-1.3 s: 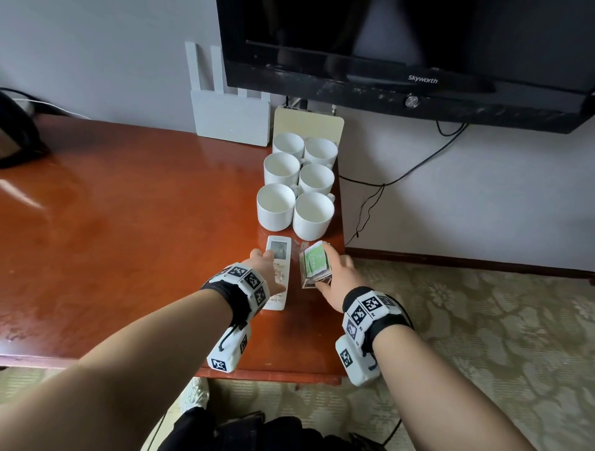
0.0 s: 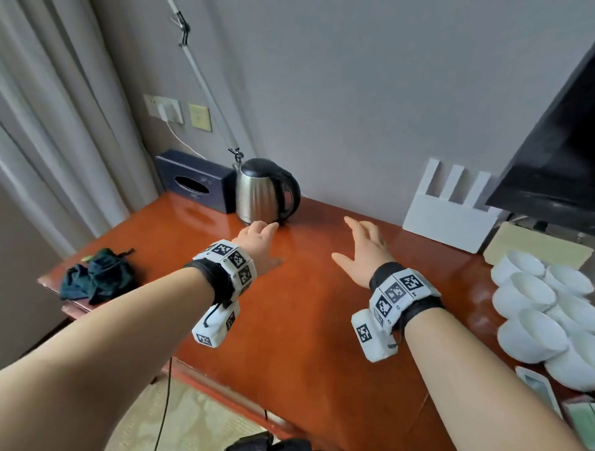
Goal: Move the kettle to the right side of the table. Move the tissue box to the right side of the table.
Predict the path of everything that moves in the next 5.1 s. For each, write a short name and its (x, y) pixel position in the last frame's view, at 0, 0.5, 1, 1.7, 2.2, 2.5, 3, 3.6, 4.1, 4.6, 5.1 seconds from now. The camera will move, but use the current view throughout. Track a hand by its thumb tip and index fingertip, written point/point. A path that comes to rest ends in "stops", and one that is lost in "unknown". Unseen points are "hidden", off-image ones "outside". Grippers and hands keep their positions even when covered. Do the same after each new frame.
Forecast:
steel kettle with black lid and handle: (263, 192) (263, 192) (269, 202) (284, 212) (334, 232) (390, 239) (439, 247) (448, 244) stops
dark blue tissue box: (196, 181) (196, 181) (196, 181) (196, 181) (196, 181) (196, 181) (196, 181) (196, 181) (196, 181) (196, 181) (218, 195)
left hand: (285, 256)/(276, 218) (241, 204)/(229, 178) (245, 179)/(240, 153) (266, 194)/(267, 163) (323, 220)/(328, 182) (388, 231)/(392, 190) (444, 239)/(449, 200) (450, 234)/(450, 198) (395, 214)/(402, 178) (229, 174)/(232, 150) (178, 178)/(187, 152)
right hand: (334, 252)/(346, 216) (306, 211)/(313, 188) (278, 181)/(291, 163) (293, 191)/(300, 188) (355, 219)/(359, 215) (423, 232)/(427, 227) (481, 245)/(485, 241) (485, 240)/(493, 234) (432, 210)/(444, 187) (259, 179)/(272, 159) (203, 176)/(219, 151)

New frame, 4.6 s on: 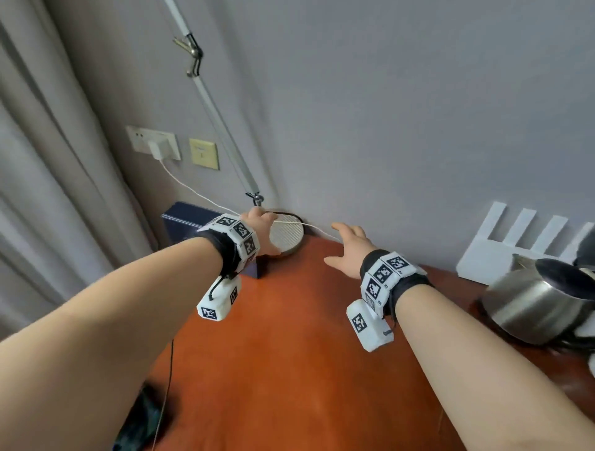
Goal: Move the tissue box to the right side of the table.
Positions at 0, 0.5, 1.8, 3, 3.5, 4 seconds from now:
dark blue tissue box: (200, 231) (238, 249) (369, 283) (384, 296) (386, 285) (383, 279)
left hand: (279, 250)/(274, 213) (197, 246)/(203, 209) (372, 282)/(377, 243) (380, 280)/(382, 245) (372, 264)/(365, 230) (373, 261)/(365, 235)
right hand: (326, 258)/(333, 225) (235, 246)/(248, 208) (427, 295)/(428, 252) (450, 299)/(446, 263) (445, 287)/(471, 268) (442, 275)/(448, 276)

